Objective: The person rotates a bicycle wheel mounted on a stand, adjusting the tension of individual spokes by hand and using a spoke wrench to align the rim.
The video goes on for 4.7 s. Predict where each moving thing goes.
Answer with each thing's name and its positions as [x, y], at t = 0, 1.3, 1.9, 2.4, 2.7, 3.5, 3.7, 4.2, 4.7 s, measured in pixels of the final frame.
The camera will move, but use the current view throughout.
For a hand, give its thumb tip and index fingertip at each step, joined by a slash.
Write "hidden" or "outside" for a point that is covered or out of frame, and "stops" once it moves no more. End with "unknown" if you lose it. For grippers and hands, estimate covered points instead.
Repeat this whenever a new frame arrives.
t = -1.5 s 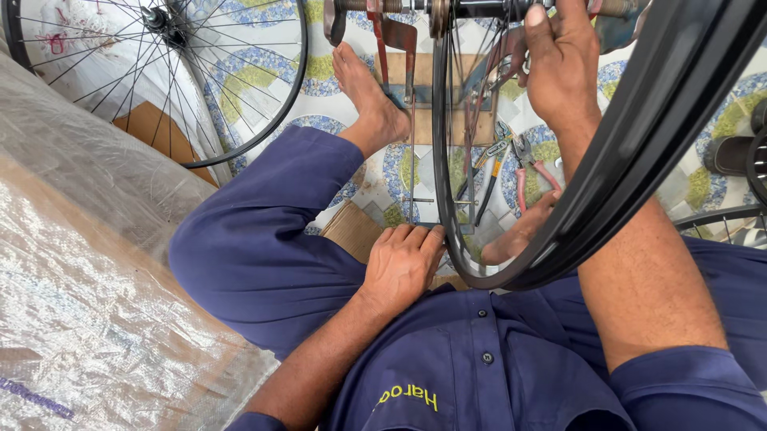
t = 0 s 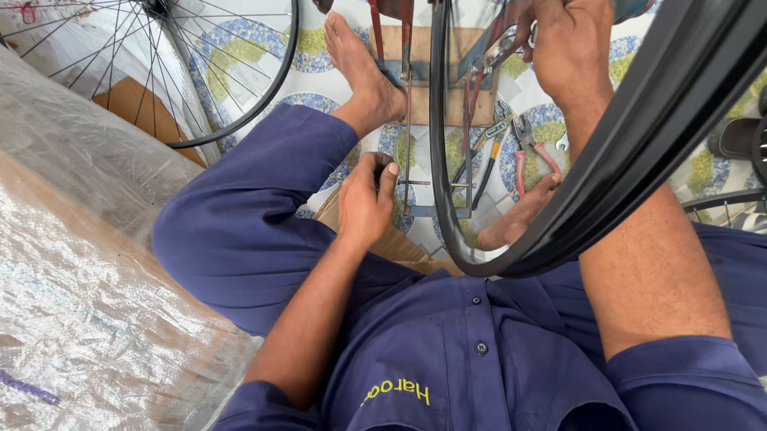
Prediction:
black bicycle wheel with sprocket: [563, 108] [557, 113] [558, 116] [556, 113] [554, 112] [553, 112] [552, 113] [550, 101] [552, 84]
round silver spoke wrench: [511, 41] [500, 50] [498, 53] [496, 50] [497, 47] [497, 47] [498, 47] [489, 179] [460, 187]
left hand: [396, 165]/[390, 166] [399, 181]/[393, 187] [395, 186]/[394, 183] [398, 215]/[398, 192] [437, 250]/[435, 225] [444, 266]/[444, 237] [443, 263]/[441, 236] [431, 163]/[432, 152] [453, 155]/[453, 138]
right hand: outside/[520, 14] outside/[511, 20] outside/[511, 18] outside/[507, 22] outside/[505, 29] [527, 1]/[506, 28] outside/[507, 28] [488, 177]/[480, 157] [462, 184]/[458, 170]

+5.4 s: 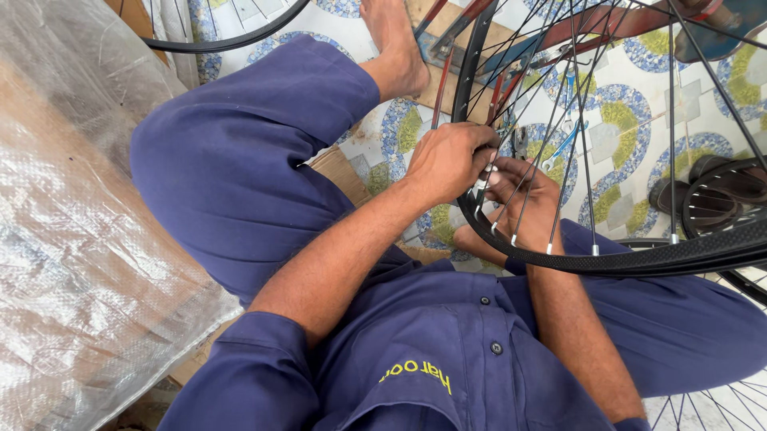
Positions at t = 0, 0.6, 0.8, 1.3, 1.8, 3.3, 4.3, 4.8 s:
black bicycle wheel with sprocket: [623, 114] [615, 100] [611, 98] [614, 105] [621, 103] [630, 105] [621, 107] [623, 114]
round silver spoke wrench: [487, 178] [521, 175] [518, 176] [485, 180] [485, 184] [512, 211] [484, 193] [481, 196]
left hand: [492, 153]/[494, 144] [490, 151]/[492, 142] [490, 151]/[493, 140] [491, 148]/[495, 140] [494, 163]/[486, 152] [517, 231]/[536, 199] [500, 163]/[503, 152] [498, 178]/[497, 164]
right hand: [493, 176]/[495, 161] [514, 175]/[516, 162] [511, 177]/[515, 163] [490, 170]/[489, 164] [489, 182]/[491, 166] [521, 263]/[532, 242] [495, 197]/[495, 173] [496, 203]/[496, 181]

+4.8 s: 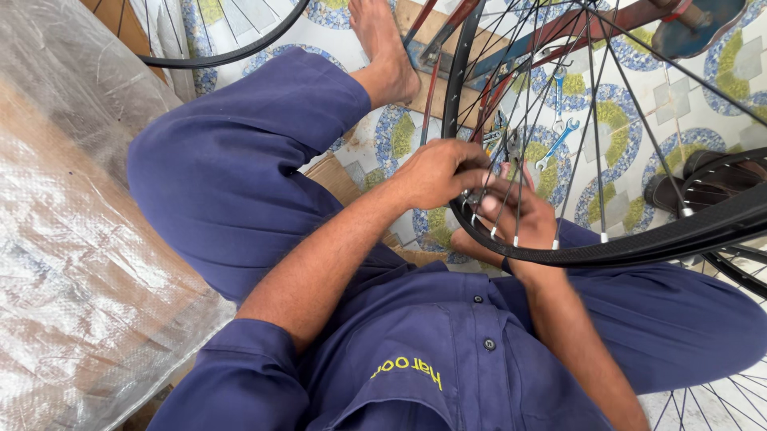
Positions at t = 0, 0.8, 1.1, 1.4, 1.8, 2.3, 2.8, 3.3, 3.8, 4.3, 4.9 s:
black bicycle wheel with sprocket: [605, 114] [613, 116] [617, 125] [611, 120] [608, 122] [614, 115] [604, 107] [613, 110] [625, 111] [597, 110] [600, 120]
round silver spoke wrench: [473, 198] [498, 217] [497, 218] [496, 219] [480, 214] [477, 185] [483, 195] [488, 204] [498, 224] [471, 181] [495, 161]
left hand: [487, 179]/[486, 166] [499, 228]/[505, 218] [506, 216]/[492, 187] [511, 244]/[517, 222] [481, 198]/[481, 181] [482, 157]/[485, 146] [483, 177]/[471, 157] [495, 213]/[492, 203] [495, 228]/[517, 202] [469, 195]/[464, 167] [457, 257]/[471, 229]
right hand: [488, 204]/[488, 182] [501, 258]/[503, 247] [489, 251]/[492, 238] [503, 271]/[508, 252] [497, 216]/[484, 189] [478, 191]/[483, 170] [469, 234]/[479, 212] [495, 251]/[500, 233] [510, 270]/[525, 244] [468, 189]/[469, 168] [487, 165]/[493, 144]

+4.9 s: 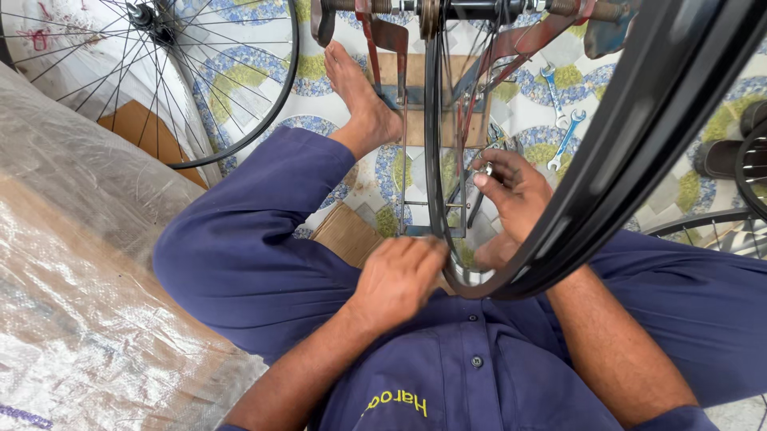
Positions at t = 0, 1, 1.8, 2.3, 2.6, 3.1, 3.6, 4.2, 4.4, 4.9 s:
black bicycle wheel with sprocket: [557, 120] [570, 131] [567, 101] [570, 104] [572, 101] [572, 96] [556, 104] [561, 109] [555, 107] [542, 114]
round silver spoke wrench: [487, 172] [489, 171] [469, 193] [473, 189] [463, 203] [478, 194] hidden hidden hidden [473, 220]
left hand: [448, 279]/[452, 251] [455, 286]/[455, 255] [460, 157]/[461, 149] [459, 155]/[461, 147] [464, 160]/[464, 153] [477, 166]/[457, 119] [478, 174]/[459, 120] [479, 177]/[462, 119] [481, 180]/[462, 119] [494, 183]/[470, 121]
right hand: [479, 179]/[482, 157] [482, 180]/[492, 159] [473, 206]/[471, 180] [457, 204]/[477, 194] [458, 217]/[466, 196] [483, 211]/[489, 194] [476, 185]/[471, 177] [458, 192]/[472, 182] [452, 197]/[470, 186] [479, 212]/[479, 202]

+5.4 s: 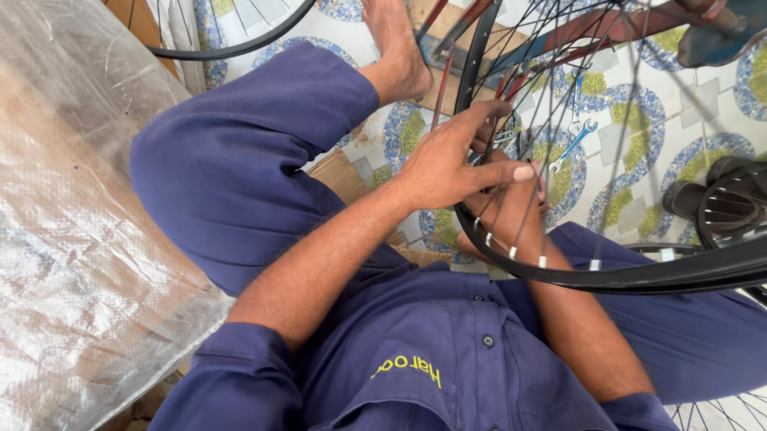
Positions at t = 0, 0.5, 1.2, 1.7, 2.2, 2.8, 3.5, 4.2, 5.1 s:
black bicycle wheel with sprocket: [617, 126] [602, 106] [623, 109] [615, 103] [612, 107] [602, 120] [634, 141] [660, 141] [604, 143]
round silver spoke wrench: [482, 207] [482, 203] [483, 171] [483, 179] [485, 192] [465, 171] [465, 166] [459, 162] [490, 150]
left hand: [530, 174]/[509, 100] [540, 171]/[511, 109] [486, 150]/[492, 126] [491, 155]/[500, 126] [475, 196]/[498, 178] [471, 178]/[463, 157] [486, 275]/[506, 242] [537, 315]/[537, 255] [454, 245]/[469, 217]
right hand: [512, 154]/[483, 163] [478, 216]/[479, 197] [476, 184]/[489, 159] [477, 185]/[488, 170] [499, 199]/[511, 178] [469, 175]/[472, 162] [452, 174]/[469, 159] [455, 172]/[465, 157] [494, 149]/[502, 140]

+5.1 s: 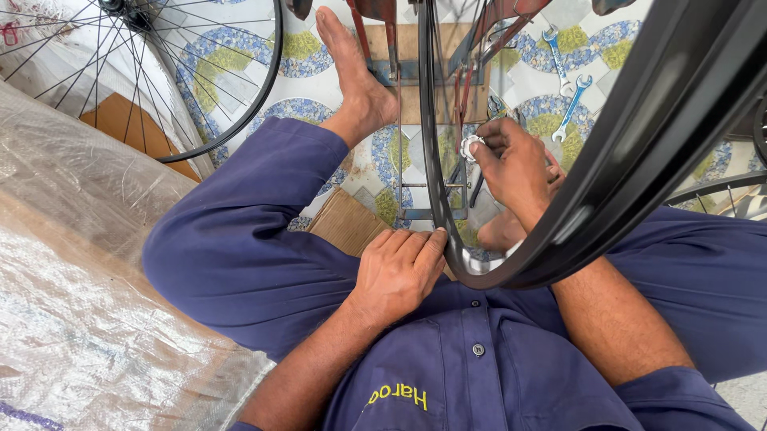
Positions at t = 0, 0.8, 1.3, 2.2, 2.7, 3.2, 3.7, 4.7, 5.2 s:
round silver spoke wrench: [472, 147] [472, 148] [492, 156] hidden hidden hidden hidden hidden hidden
left hand: [441, 257]/[443, 228] [448, 262]/[447, 232] [438, 252]/[441, 219] [443, 250]/[441, 216] [443, 250]/[441, 217] [446, 254]/[446, 223] [447, 256]/[446, 227] [443, 242]/[439, 211] [447, 246]/[447, 220]
right hand: [475, 145]/[481, 134] [473, 148]/[482, 137] [491, 155]/[494, 149] [483, 176]/[476, 178] [484, 179]/[477, 177] [485, 164]/[478, 184] [485, 158]/[481, 181] [486, 181]/[480, 178] [483, 173]/[480, 171]

